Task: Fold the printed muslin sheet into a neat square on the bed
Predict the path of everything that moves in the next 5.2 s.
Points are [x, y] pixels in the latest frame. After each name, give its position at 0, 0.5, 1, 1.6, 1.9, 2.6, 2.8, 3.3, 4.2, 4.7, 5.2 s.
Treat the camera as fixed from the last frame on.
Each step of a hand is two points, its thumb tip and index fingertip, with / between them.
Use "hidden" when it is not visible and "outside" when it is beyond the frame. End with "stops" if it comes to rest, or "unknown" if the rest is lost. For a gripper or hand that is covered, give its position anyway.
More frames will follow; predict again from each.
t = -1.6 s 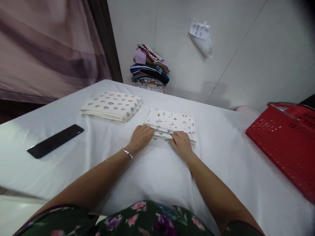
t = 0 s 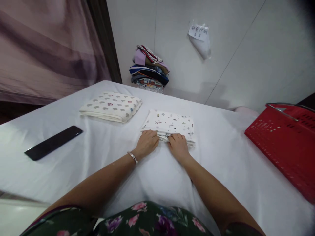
left hand: [159, 140]/[157, 141] [161, 141]/[163, 139] [160, 141]/[160, 143] [160, 140]/[161, 141] [160, 141]/[161, 142] [159, 141]/[161, 141] [160, 142]/[161, 141] [158, 144]/[160, 143] [148, 132]/[147, 133] [145, 131]/[143, 135] [146, 132]/[145, 132]
right hand: [170, 142]/[169, 140] [170, 142]/[169, 141] [170, 139]/[168, 139] [167, 136]/[165, 136] [169, 133]/[168, 133] [177, 142]/[176, 139] [179, 142]/[176, 142] [168, 137]/[166, 135] [160, 140]/[157, 138] [172, 132]/[170, 131] [181, 135]/[182, 130]

